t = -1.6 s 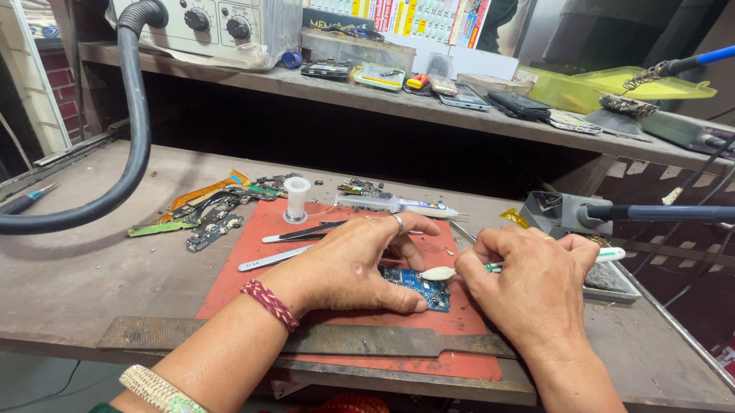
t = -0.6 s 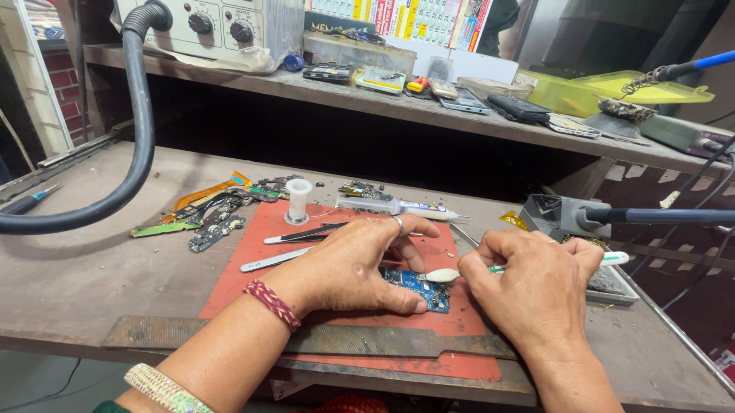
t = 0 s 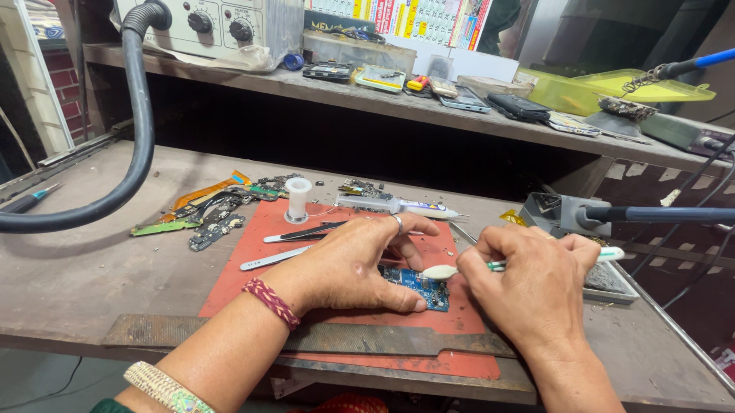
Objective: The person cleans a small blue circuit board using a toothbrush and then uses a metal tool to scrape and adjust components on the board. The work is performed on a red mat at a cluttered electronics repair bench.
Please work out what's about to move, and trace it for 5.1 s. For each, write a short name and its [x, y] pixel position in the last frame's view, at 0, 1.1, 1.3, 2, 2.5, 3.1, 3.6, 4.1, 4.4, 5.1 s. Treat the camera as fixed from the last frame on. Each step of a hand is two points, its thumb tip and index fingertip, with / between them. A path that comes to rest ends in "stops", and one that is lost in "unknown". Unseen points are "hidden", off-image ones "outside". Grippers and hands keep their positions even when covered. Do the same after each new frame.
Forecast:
white and green toothbrush: [514, 264] [517, 260] [514, 263] [518, 271] [519, 271] [519, 259] [504, 251] [501, 263] [498, 267] [493, 268]
left hand: [414, 312]/[437, 233] [419, 300]/[437, 226] [422, 302]/[431, 244] [414, 306]/[437, 236] [414, 307]/[437, 236] [431, 302]/[428, 268] [423, 261]/[417, 248] [391, 252]/[409, 246] [396, 275]/[411, 255] [395, 279]/[409, 262]
right hand: [469, 257]/[483, 268] [472, 251]/[484, 264] [472, 257]/[485, 267] [466, 272]/[493, 291] [470, 272]/[497, 293] [457, 231]/[491, 261] [444, 246]/[469, 253] [460, 256]/[478, 267] [459, 260]/[474, 272] [456, 264]/[469, 275]

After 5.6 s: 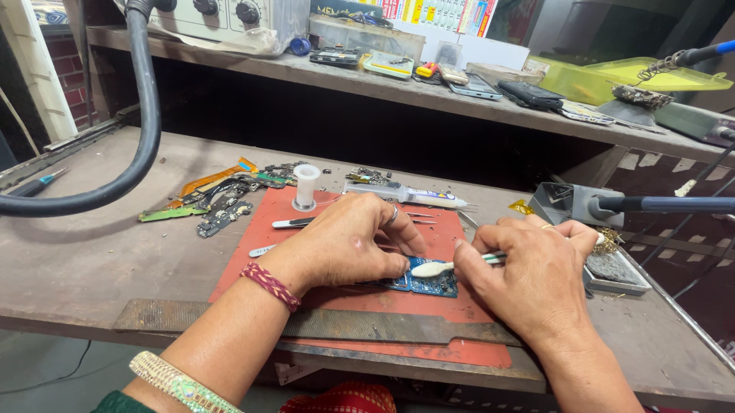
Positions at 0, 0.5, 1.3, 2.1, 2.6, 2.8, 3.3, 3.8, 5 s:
white and green toothbrush: [500, 257] [497, 259] [525, 242] [546, 193] [544, 204] [528, 213] [520, 236] [523, 246] [523, 246]
long steel tweezers: [497, 249] [497, 249] [497, 249] [497, 249] [497, 249] [497, 249] [497, 249] [497, 249] [492, 195]
left hand: [402, 269]/[416, 252] [401, 267]/[418, 254] [402, 249]/[415, 237] [413, 200]/[402, 202] [408, 208]/[401, 206] [406, 212]/[400, 208] [405, 217]/[400, 211] [386, 220]/[408, 207] [398, 214]/[404, 207]
right hand: [465, 253]/[478, 266] [456, 254]/[472, 263] [476, 220]/[500, 242] [526, 200]/[524, 203] [509, 194]/[523, 186] [493, 204]/[510, 192] [488, 224]/[501, 212] [498, 219]/[503, 212] [495, 203]/[486, 169]

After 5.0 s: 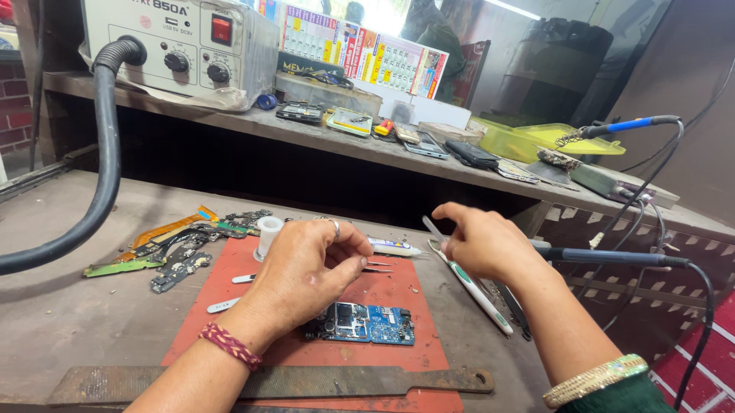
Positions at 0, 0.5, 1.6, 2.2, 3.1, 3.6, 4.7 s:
long steel tweezers: [446, 241] [366, 244] [387, 228] [401, 253] [397, 257] [393, 259] [396, 253]
left hand: [358, 261]/[365, 254] [361, 250]/[365, 232] [365, 250]/[367, 241] [367, 290]/[367, 283] [361, 303]/[368, 293] stops
right hand: [448, 248]/[439, 217] [379, 254]/[371, 241] [384, 246]/[381, 238] [396, 272]/[392, 265] [395, 279]/[385, 268] [393, 282]/[380, 269] [395, 275]/[389, 263]

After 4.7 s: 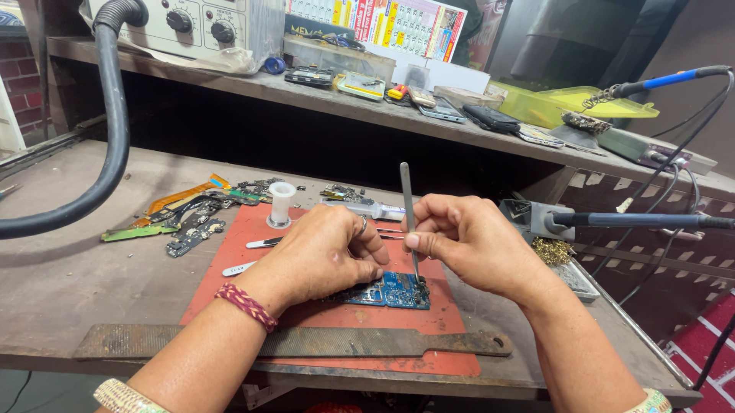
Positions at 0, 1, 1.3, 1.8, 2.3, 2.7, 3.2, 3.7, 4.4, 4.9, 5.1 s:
long steel tweezers: [410, 221] [416, 221] [411, 222] [406, 225] [409, 227] [410, 228] [407, 221] [402, 220] [367, 213] [363, 217] [365, 220]
left hand: [371, 271]/[380, 261] [373, 272]/[382, 261] [372, 272]/[381, 262] [372, 270]/[382, 260] [373, 270]/[382, 263] [374, 272]/[381, 262] [375, 272]/[382, 263] [372, 259]/[381, 250] [353, 239]/[360, 229] [359, 236]/[359, 230] [359, 238]/[360, 231]
right hand: [409, 243]/[402, 232] [415, 240]/[410, 234] [411, 244]/[404, 234] [408, 246]/[399, 234] [408, 249]/[399, 237] [407, 250]/[401, 236] [406, 242]/[400, 228] [399, 241]/[395, 227] [364, 235]/[360, 223] [362, 238]/[348, 218] [364, 238]/[355, 224]

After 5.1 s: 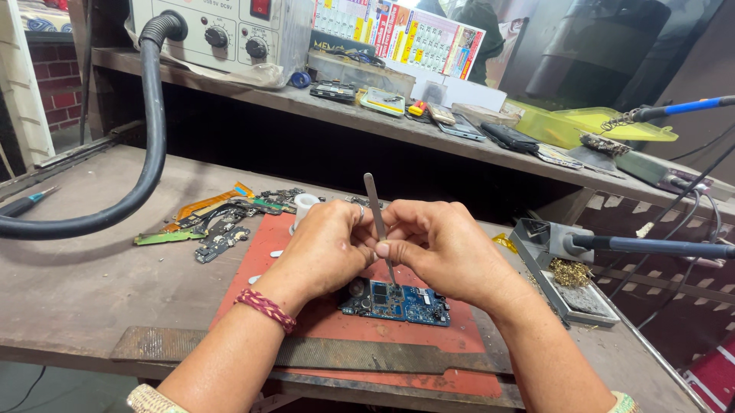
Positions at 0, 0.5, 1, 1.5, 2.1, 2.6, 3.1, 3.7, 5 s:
long steel tweezers: [381, 232] [388, 232] [386, 233] [379, 223] [355, 224] [354, 225] [355, 228] [358, 225] [361, 223]
left hand: [374, 249]/[375, 242] [373, 252]/[380, 249] [373, 251]/[379, 249] [373, 245]/[371, 238] [361, 223]/[357, 219] stops
right hand: [380, 250]/[372, 236] [385, 252]/[377, 235] [384, 254]/[376, 237] [373, 249]/[375, 240] [350, 252]/[345, 239] [350, 252]/[342, 240] [350, 255]/[344, 243] [354, 251]/[352, 241] [353, 246]/[351, 235]

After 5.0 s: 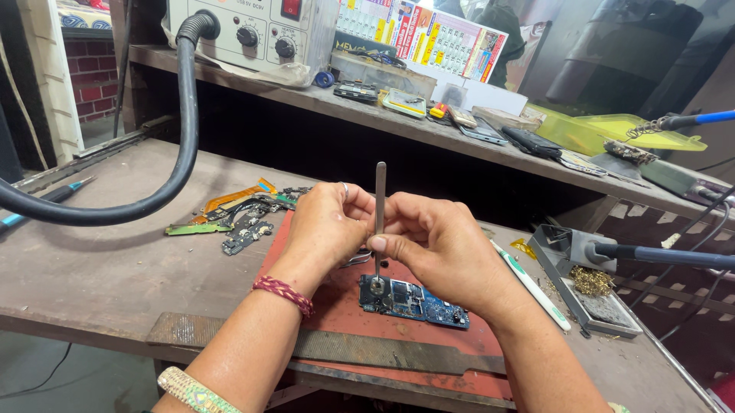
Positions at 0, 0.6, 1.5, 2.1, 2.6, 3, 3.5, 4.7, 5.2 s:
long steel tweezers: [379, 223] [380, 224] [381, 222] [380, 223] [379, 223] [384, 219] [382, 222] [396, 217] [402, 210]
right hand: [371, 245]/[369, 234] [374, 250]/[372, 242] [373, 245]/[375, 237] [373, 246]/[373, 237] [372, 249]/[371, 237] [375, 243]/[381, 235] [376, 248]/[377, 240] [385, 239]/[386, 232] [392, 228]/[391, 218]

